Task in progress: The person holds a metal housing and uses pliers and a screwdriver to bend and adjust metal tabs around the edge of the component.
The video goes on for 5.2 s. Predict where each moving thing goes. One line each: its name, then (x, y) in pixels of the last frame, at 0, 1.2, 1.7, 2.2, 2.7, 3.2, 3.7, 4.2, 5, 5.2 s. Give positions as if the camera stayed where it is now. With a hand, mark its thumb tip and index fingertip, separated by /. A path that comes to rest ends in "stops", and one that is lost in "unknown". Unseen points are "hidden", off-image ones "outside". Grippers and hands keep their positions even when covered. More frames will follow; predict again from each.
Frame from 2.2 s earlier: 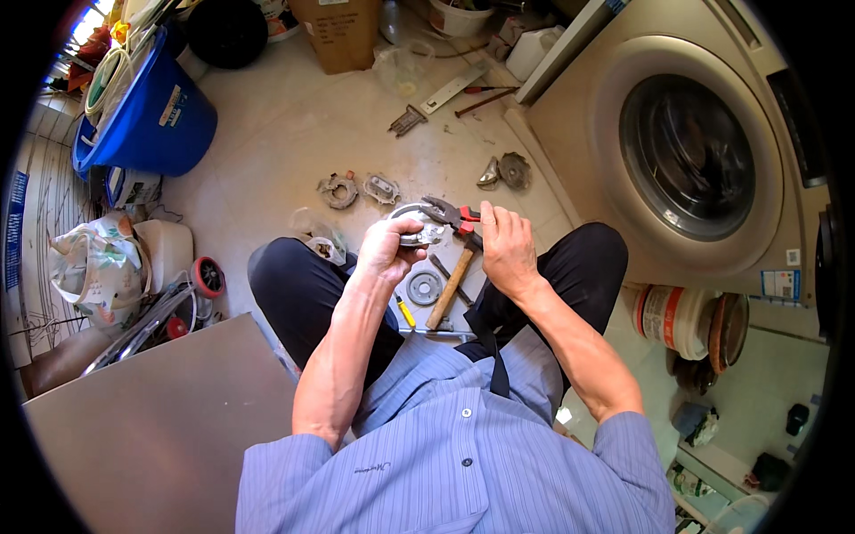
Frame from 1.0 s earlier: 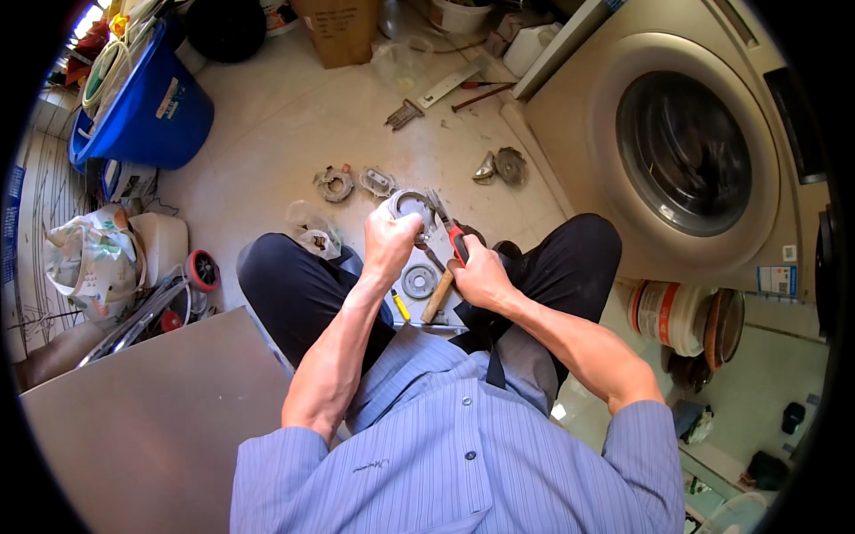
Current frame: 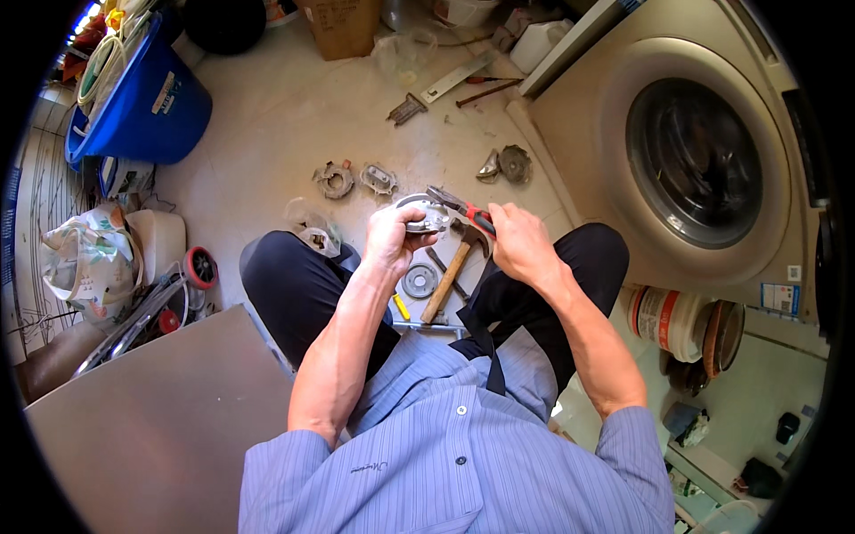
round metal housing: (422, 216) (420, 201) (422, 218) (413, 208) (416, 219) (422, 213) (415, 192) (423, 188) (408, 202) (413, 204)
red and black pliers: (473, 215) (477, 240) (467, 260) (460, 247) (467, 257) (467, 250) (456, 214) (463, 208) (473, 198) (473, 197)
left hand: (418, 211)/(423, 208) (422, 201)/(420, 184) (461, 237)/(421, 202) (455, 217)/(404, 190) (459, 234)/(400, 196) (458, 221)/(404, 199) (442, 190)/(402, 187) (419, 187)/(419, 178) (399, 195)/(404, 185) (404, 197)/(409, 186)
right hand: (490, 237)/(487, 221) (480, 262)/(464, 271) (462, 284)/(470, 295) (457, 268)/(448, 272) (458, 280)/(468, 291) (455, 264)/(458, 265) (456, 228)/(461, 221) (461, 226)/(466, 222) (488, 218)/(488, 192) (498, 212)/(495, 183)

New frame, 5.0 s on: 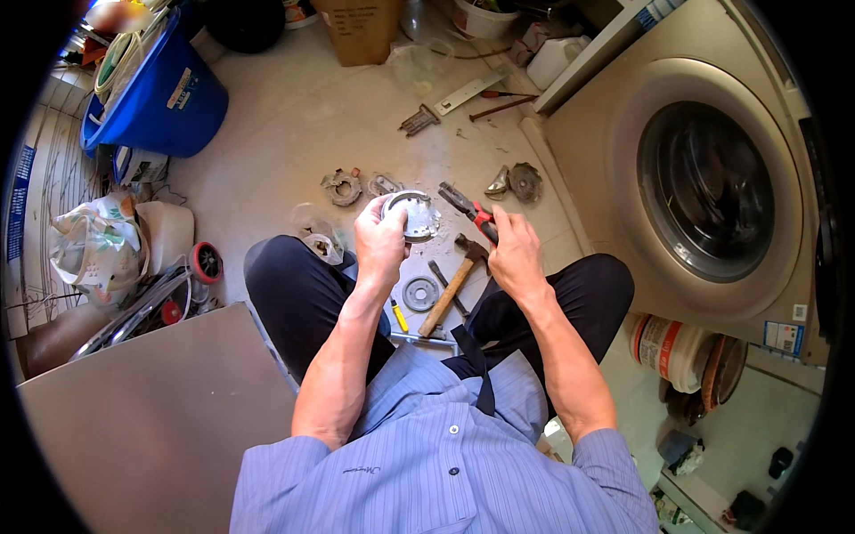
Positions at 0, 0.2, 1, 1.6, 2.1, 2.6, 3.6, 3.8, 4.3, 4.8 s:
round metal housing: (410, 216) (415, 218) (409, 218) (404, 231) (413, 230) (417, 224) (406, 204) (409, 208) (380, 237) (335, 227)
red and black pliers: (477, 215) (477, 215) (468, 217) (476, 238) (477, 256) (487, 252) (469, 242) (469, 242) (466, 252) (451, 286)
left hand: (401, 208)/(408, 198) (406, 211)/(413, 200) (403, 207)/(410, 200) (411, 228)/(405, 210) (420, 224)/(421, 204) (419, 214)/(423, 199) (411, 208)/(411, 196) (410, 212)/(414, 199) (373, 229)/(367, 222) (332, 220)/(324, 223)
right hand: (491, 236)/(493, 210) (501, 231)/(500, 201) (499, 226)/(499, 219) (494, 250)/(498, 242) (472, 284)/(486, 291) (479, 277)/(473, 292) (472, 269)/(477, 278) (473, 269)/(480, 277) (471, 280)/(480, 285) (460, 306)/(468, 302)

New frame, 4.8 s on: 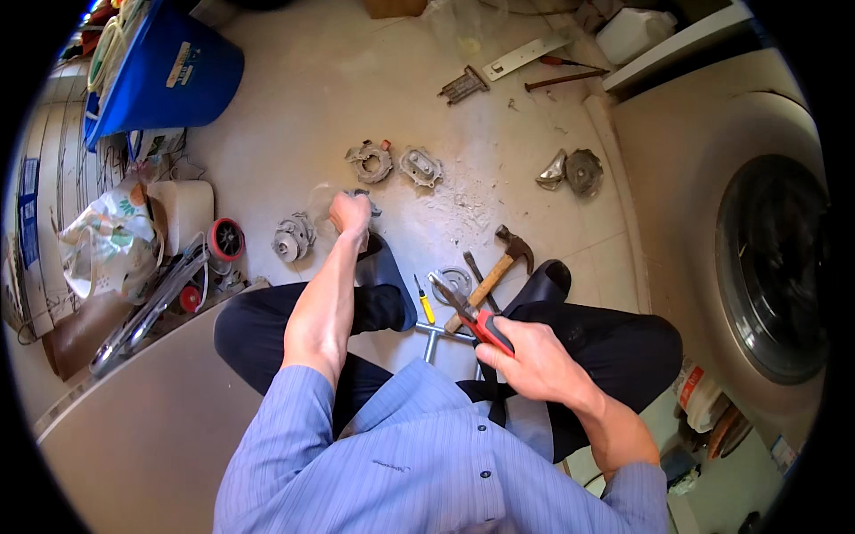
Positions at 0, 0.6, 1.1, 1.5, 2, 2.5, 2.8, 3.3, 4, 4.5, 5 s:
round metal housing: (362, 204) (357, 201) (373, 206) (362, 203) (360, 198) (362, 198) (392, 179) (459, 257) (456, 271) (459, 268) (475, 253)
red and black pliers: (477, 322) (471, 344) (474, 342) (473, 340) (474, 339) (474, 332) (505, 264) (548, 255) (531, 275) (534, 282) (547, 249)
left hand: (358, 197)/(350, 199) (353, 191)/(344, 192) (366, 195)/(356, 198) (353, 197)/(345, 197) (352, 194)/(344, 191) (349, 192)/(346, 185) (382, 167)/(384, 151) (469, 238)/(489, 218) (464, 246)/(484, 224) (472, 243)/(492, 225) (477, 230)/(498, 215)
right hand: (483, 351)/(493, 341) (478, 370)/(489, 360) (478, 370)/(489, 359) (478, 369)/(490, 359) (479, 367)/(490, 356) (476, 359)/(482, 353) (500, 308)/(494, 301) (546, 280)/(552, 242) (530, 296)/(529, 264) (531, 303)/(530, 281) (563, 264)/(563, 252)

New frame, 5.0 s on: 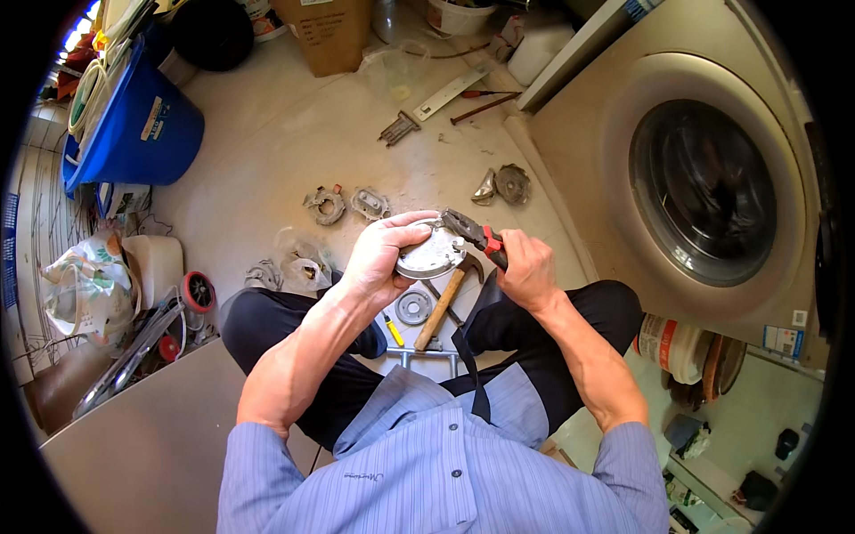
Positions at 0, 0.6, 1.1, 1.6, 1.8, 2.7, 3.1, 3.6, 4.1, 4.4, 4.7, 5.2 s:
round metal housing: (427, 248) (405, 227) (406, 215) (408, 217) (407, 216) (405, 220) (405, 232) (409, 239) (408, 224) (393, 225) (398, 219) (406, 212)
red and black pliers: (488, 242) (467, 239) (461, 258) (467, 259) (470, 264) (478, 251) (479, 232) (472, 234) (472, 233) (461, 244) (465, 236) (468, 232)
left hand: (426, 227)/(441, 216) (403, 218)/(409, 202) (406, 215)/(413, 197) (408, 219)/(417, 199) (407, 219)/(417, 200) (397, 200)/(402, 183) (403, 212)/(410, 193) (411, 218)/(420, 202) (410, 216)/(414, 207) (393, 221)/(398, 206) (402, 215)/(405, 203) (398, 187)/(411, 176)
right hand: (503, 251)/(500, 240) (469, 262)/(474, 254) (465, 285)/(459, 282) (469, 287)/(468, 293) (469, 287)/(468, 297) (473, 272)/(462, 277) (486, 249)/(485, 224) (494, 249)/(491, 227) (479, 247)/(495, 244) (463, 264)/(474, 258) (474, 257)/(475, 246) (467, 251)/(473, 250)

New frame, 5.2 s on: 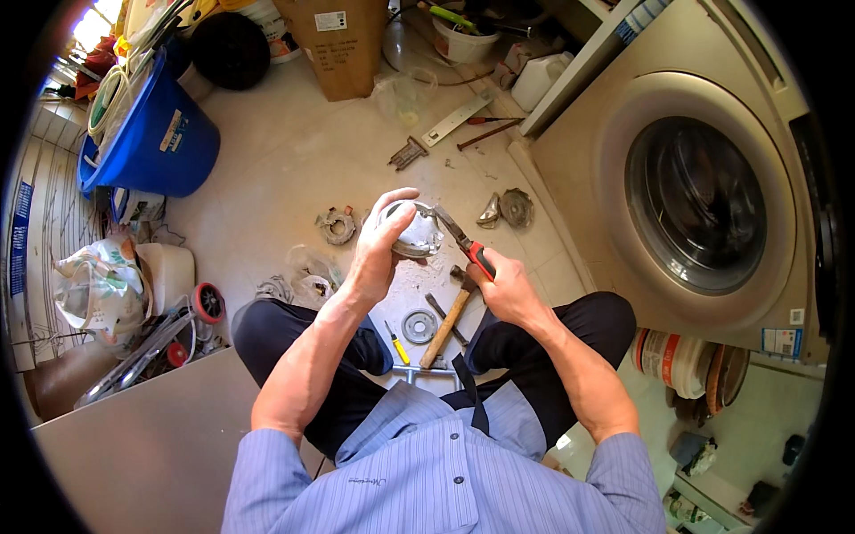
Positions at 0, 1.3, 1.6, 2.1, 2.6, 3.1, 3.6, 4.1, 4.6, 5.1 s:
round metal housing: (413, 230) (405, 214) (415, 219) (426, 234) (425, 235) (426, 235) (488, 279) (515, 399) (522, 415) (526, 397)
red and black pliers: (472, 250) (456, 243) (464, 248) (464, 233) (472, 228) (467, 232) (535, 259) (551, 391) (549, 399) (552, 388)
left hand: (405, 207)/(417, 197) (389, 195)/(406, 185) (404, 196)/(419, 190) (417, 220)/(428, 201) (423, 234)/(434, 193) (431, 228)/(432, 197) (504, 251)/(508, 232) (533, 373)/(533, 367) (537, 399)/(525, 378) (545, 388)/(534, 351)
right hand: (470, 268)/(476, 267) (452, 265)/(440, 260) (459, 273)/(449, 269) (479, 258)/(480, 219) (496, 247)/(489, 215) (488, 248)/(484, 231) (552, 277)/(559, 249) (554, 404)/(564, 395) (553, 406)/(563, 399) (561, 389)/(565, 381)

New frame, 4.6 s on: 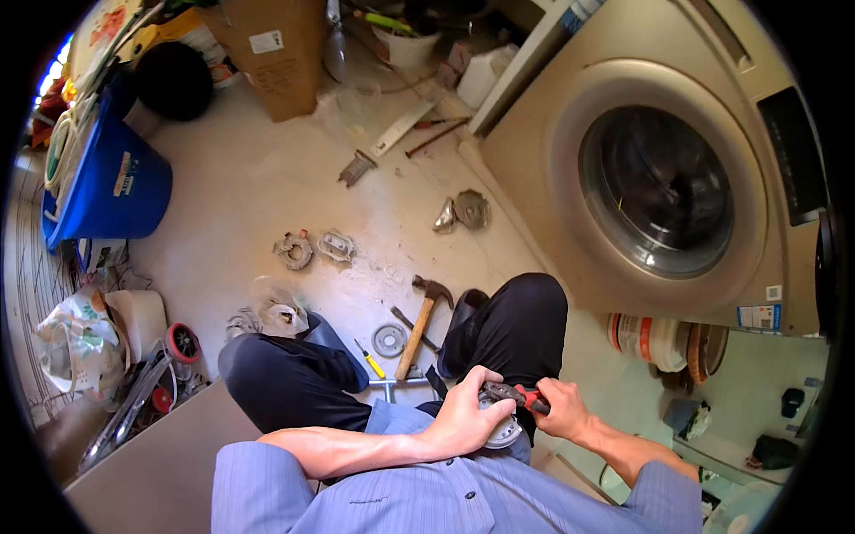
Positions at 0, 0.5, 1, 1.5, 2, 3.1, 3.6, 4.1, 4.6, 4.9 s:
round metal housing: (498, 421) (498, 406) (446, 382) (424, 356) (417, 344) (431, 392) (417, 407) (421, 414) (426, 414) (427, 410)
red and black pliers: (525, 398) (526, 389) (492, 348) (468, 314) (462, 303) (449, 340) (445, 356) (443, 376) (446, 381) (445, 371)
left hand: (511, 404)/(496, 384) (516, 395)/(501, 360) (457, 388)/(455, 346) (433, 356)/(433, 320) (427, 343)/(429, 310) (429, 411)/(459, 363) (407, 429)/(456, 373) (413, 374)/(470, 397) (433, 365)/(467, 410) (425, 365)/(460, 395)
right hand: (530, 404)/(539, 396) (536, 388)/(538, 380) (516, 347)/(523, 335) (505, 305)/(501, 277) (491, 296)/(487, 283) (453, 318)/(454, 307) (455, 323)/(452, 314) (460, 340)/(455, 328) stops

